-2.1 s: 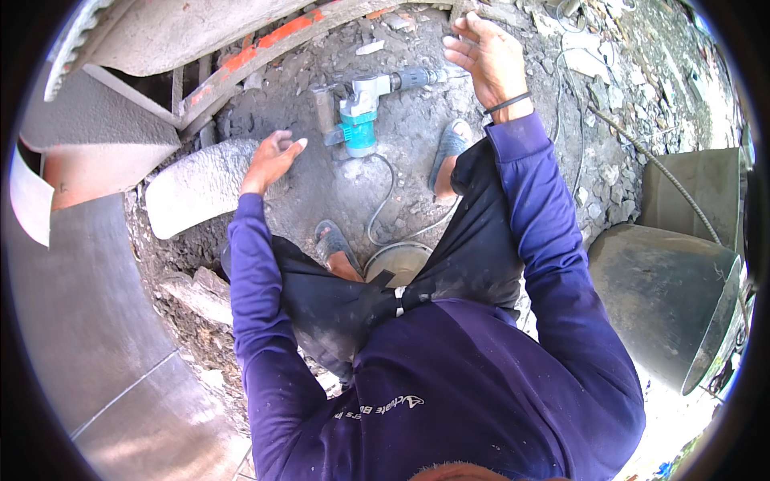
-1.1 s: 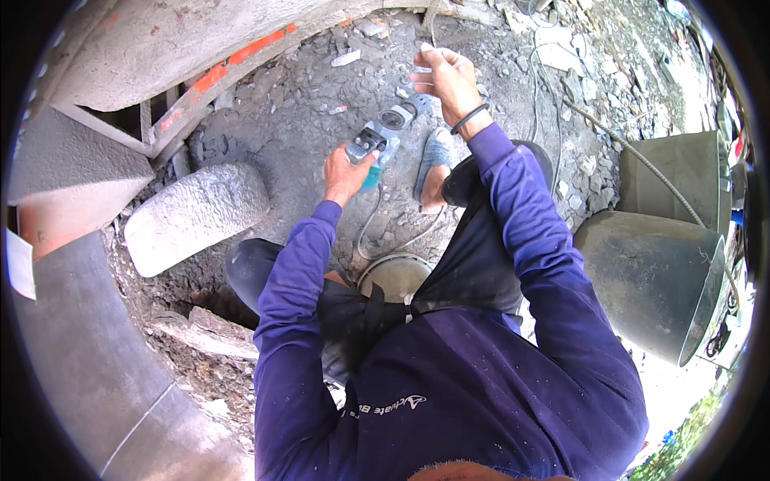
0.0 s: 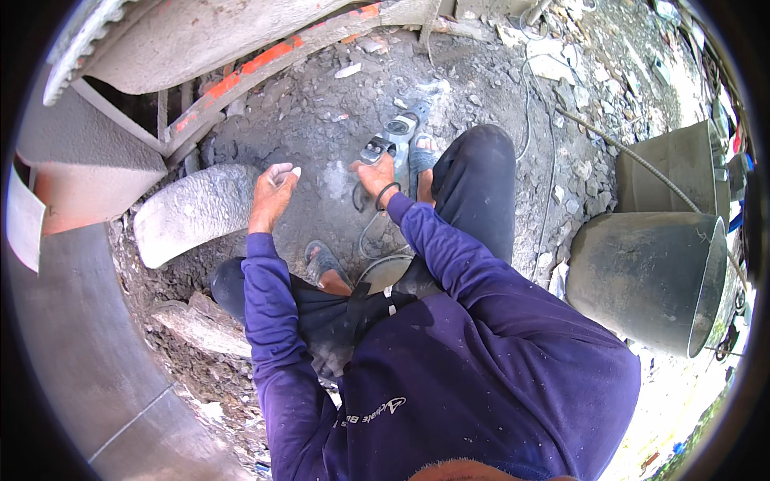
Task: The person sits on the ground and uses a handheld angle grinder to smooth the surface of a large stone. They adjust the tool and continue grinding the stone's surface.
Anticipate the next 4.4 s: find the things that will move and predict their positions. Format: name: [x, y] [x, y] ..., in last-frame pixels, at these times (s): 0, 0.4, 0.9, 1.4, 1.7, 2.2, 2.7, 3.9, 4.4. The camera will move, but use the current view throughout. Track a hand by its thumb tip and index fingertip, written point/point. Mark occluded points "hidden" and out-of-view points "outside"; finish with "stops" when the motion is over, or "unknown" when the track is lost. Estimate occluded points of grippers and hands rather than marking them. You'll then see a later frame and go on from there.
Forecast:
teal and grey demolition hammer: [391, 142] [412, 176] [406, 217] [341, 233] [320, 225] [334, 213] [323, 235] [306, 237] [308, 238]
steel chisel bit: [430, 91] [374, 106] [277, 142] [175, 200] [226, 143] [314, 150] [300, 194] [268, 223] [271, 217]
left hand: [298, 171]/[288, 167] [336, 145]/[356, 163] [354, 148]/[387, 151] [245, 183]/[264, 178] [312, 169]/[302, 169] [359, 196]/[343, 185] [356, 216]/[331, 202] [330, 204]/[320, 197] [331, 203]/[320, 198]
right hand: [355, 164]/[362, 157] [408, 185]/[407, 174] [415, 283]/[418, 268] [404, 248]/[396, 220] [393, 218]/[396, 191] [377, 183]/[380, 178] [297, 251]/[290, 212] [272, 247]/[270, 212] [265, 243]/[286, 210]

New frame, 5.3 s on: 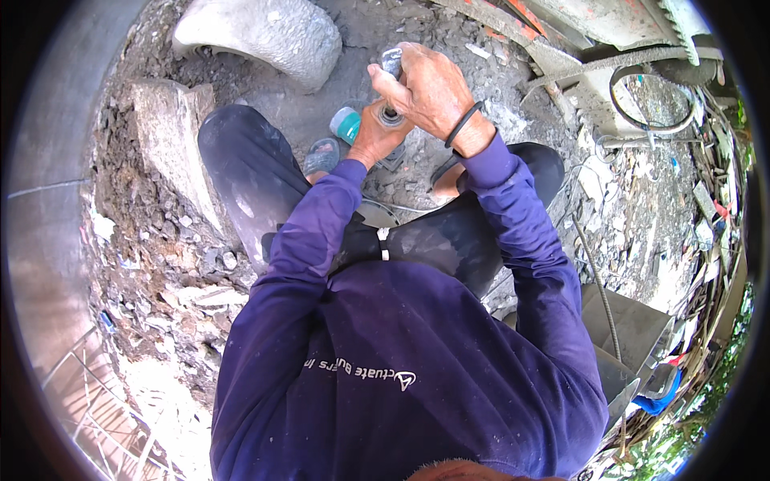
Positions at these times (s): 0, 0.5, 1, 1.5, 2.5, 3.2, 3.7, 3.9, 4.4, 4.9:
teal and grey demolition hammer: [380, 121] [380, 116] [384, 118] [403, 130] [390, 125] stops
steel chisel bit: [392, 66] [391, 59] [402, 69] [427, 56] [405, 49] stops
left hand: [418, 118]/[409, 107] [418, 111]/[407, 95] [421, 111]/[413, 100] [438, 131]/[437, 117] [417, 112]/[409, 107] [415, 115]/[410, 112] [417, 117]/[411, 112] [417, 119]/[411, 113] [416, 117]/[409, 111] [415, 125]/[408, 119]
right hand: [374, 78]/[404, 72] [373, 68]/[402, 62] [381, 75]/[406, 65] outside/[453, 3] [394, 44]/[414, 31] [388, 50]/[407, 36] [392, 55]/[408, 42] [393, 56]/[409, 42] [390, 47]/[410, 39] [387, 58]/[412, 50]

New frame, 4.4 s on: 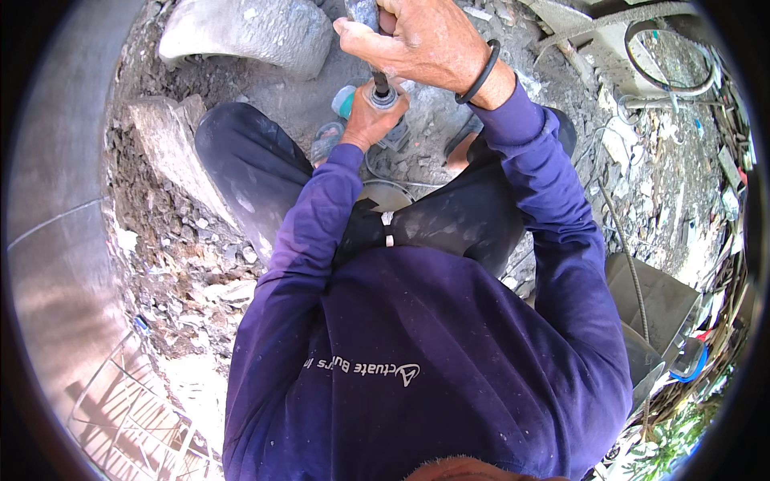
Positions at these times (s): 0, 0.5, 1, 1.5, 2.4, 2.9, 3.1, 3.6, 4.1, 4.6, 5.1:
steel chisel bit: [366, 26] [366, 32] [365, 36] [377, 29] [361, 37] [363, 42] [365, 44] [369, 39] [358, 60] [368, 73] [296, 37]
left hand: [411, 98]/[404, 92] [412, 107]/[404, 101] [415, 109]/[406, 103] [418, 109]/[411, 101] [413, 105]/[403, 81] [414, 109]/[402, 80] [415, 109]/[404, 81] [409, 103]/[401, 94] [409, 109]/[398, 89] [406, 109]/[398, 93] [350, 64]/[357, 63]
right hand: [345, 36]/[371, 21] [346, 48]/[377, 32] [345, 55]/[372, 39] [353, 53]/[389, 43] [348, 58]/[378, 39] [346, 69]/[384, 47] [346, 70]/[386, 50] [352, 62]/[389, 48] [345, 80]/[369, 60] [355, 107]/[364, 61] [429, 126]/[433, 92]

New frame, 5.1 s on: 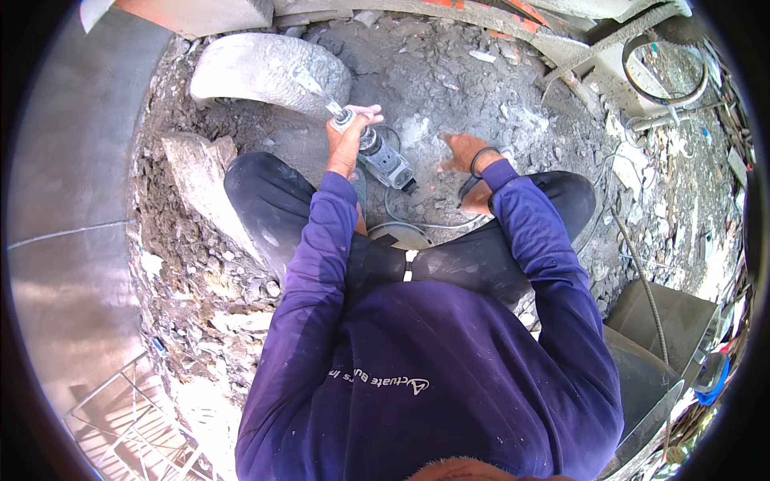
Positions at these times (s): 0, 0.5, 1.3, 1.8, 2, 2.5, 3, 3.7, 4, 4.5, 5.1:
teal and grey demolition hammer: [383, 160] [371, 153] [399, 143] [410, 187] [412, 184] [413, 192] [404, 178] [402, 158] [401, 147] [416, 143] [405, 143]
steel chisel bit: [315, 89] [292, 84] [427, 47] [368, 58] [356, 70] [364, 78] [368, 89] [378, 101] [380, 95] [401, 101] [385, 106]
left hand: [365, 115]/[371, 114] [344, 111]/[352, 108] [415, 141]/[404, 131] [391, 115]/[403, 127] [388, 113]/[404, 126] [389, 123]/[398, 135] [378, 121]/[390, 133] [376, 113]/[388, 125] [387, 108]/[393, 115] [376, 118]/[374, 143] [373, 146]/[375, 154]
right hand: [440, 170]/[443, 136] [377, 181]/[386, 137] [393, 156]/[396, 142] [395, 156]/[412, 163] [414, 148]/[419, 150] [444, 261]/[448, 210] [436, 242]/[449, 192] [420, 186]/[431, 168] [412, 159]/[421, 154] [436, 139]/[434, 144] [439, 137]/[434, 146]

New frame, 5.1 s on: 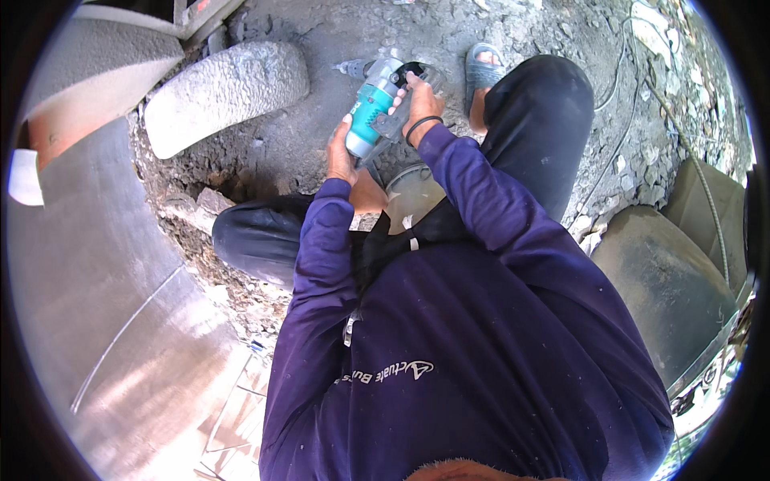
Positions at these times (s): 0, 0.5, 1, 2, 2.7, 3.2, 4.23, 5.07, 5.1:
teal and grey demolition hammer: [378, 94] [367, 90] [373, 83] [343, 82] [345, 82] [347, 80] [354, 41] [361, 88] [361, 84]
steel chisel bit: [336, 66] [326, 57] [318, 50] [311, 51] [311, 50] [310, 50] hidden [310, 62] [311, 61]
left hand: [344, 114]/[356, 115] [332, 91]/[329, 97] [344, 94]/[334, 103] [320, 104]/[299, 118] [311, 97]/[324, 100] [315, 101]/[329, 103] [328, 49]/[334, 61] [335, 107]/[343, 111] [335, 105]/[343, 109]
right hand: [412, 72]/[411, 84] [408, 73]/[407, 80] [405, 71]/[408, 77] [372, 68]/[370, 79] [365, 73]/[365, 78] [366, 75]/[367, 80] [369, 7]/[371, 16] [385, 81]/[385, 87] [384, 73]/[384, 79]

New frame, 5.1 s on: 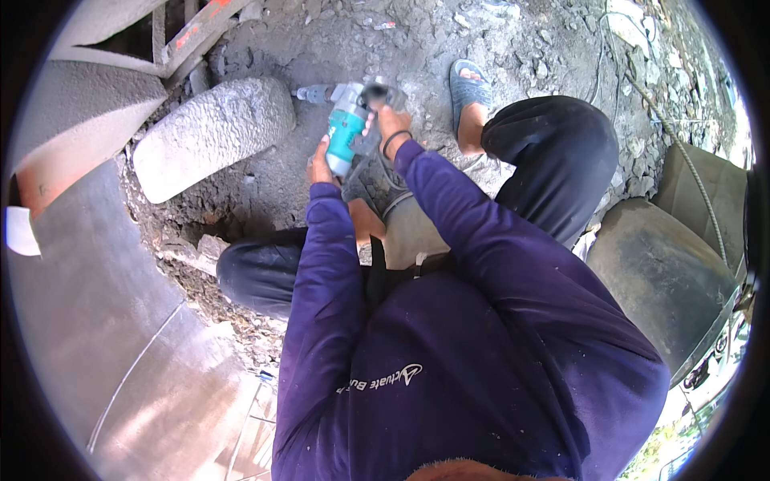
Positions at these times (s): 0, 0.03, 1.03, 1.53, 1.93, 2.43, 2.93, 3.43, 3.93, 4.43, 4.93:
teal and grey demolition hammer: [348, 114] [347, 111] [362, 117] [351, 121] [368, 124] [355, 124] [343, 123] [328, 116] [345, 114] [344, 120] [349, 123]
left hand: [323, 136]/[331, 139] [323, 135]/[331, 137] [329, 142]/[332, 149] [322, 144]/[334, 148] [340, 153]/[350, 157] [317, 147]/[324, 150] [303, 150]/[310, 153] [297, 151]/[310, 147] [319, 132]/[296, 154] [318, 135]/[310, 145] [316, 134]/[309, 145]
right hand: [371, 105]/[371, 112] [370, 98]/[370, 104] [382, 108]/[384, 113] [377, 104]/[381, 111] [395, 110]/[400, 119] [380, 95]/[386, 107] [370, 90]/[376, 102] [346, 89]/[350, 99] [376, 92]/[376, 104] [374, 99]/[375, 110] [379, 104]/[381, 113]

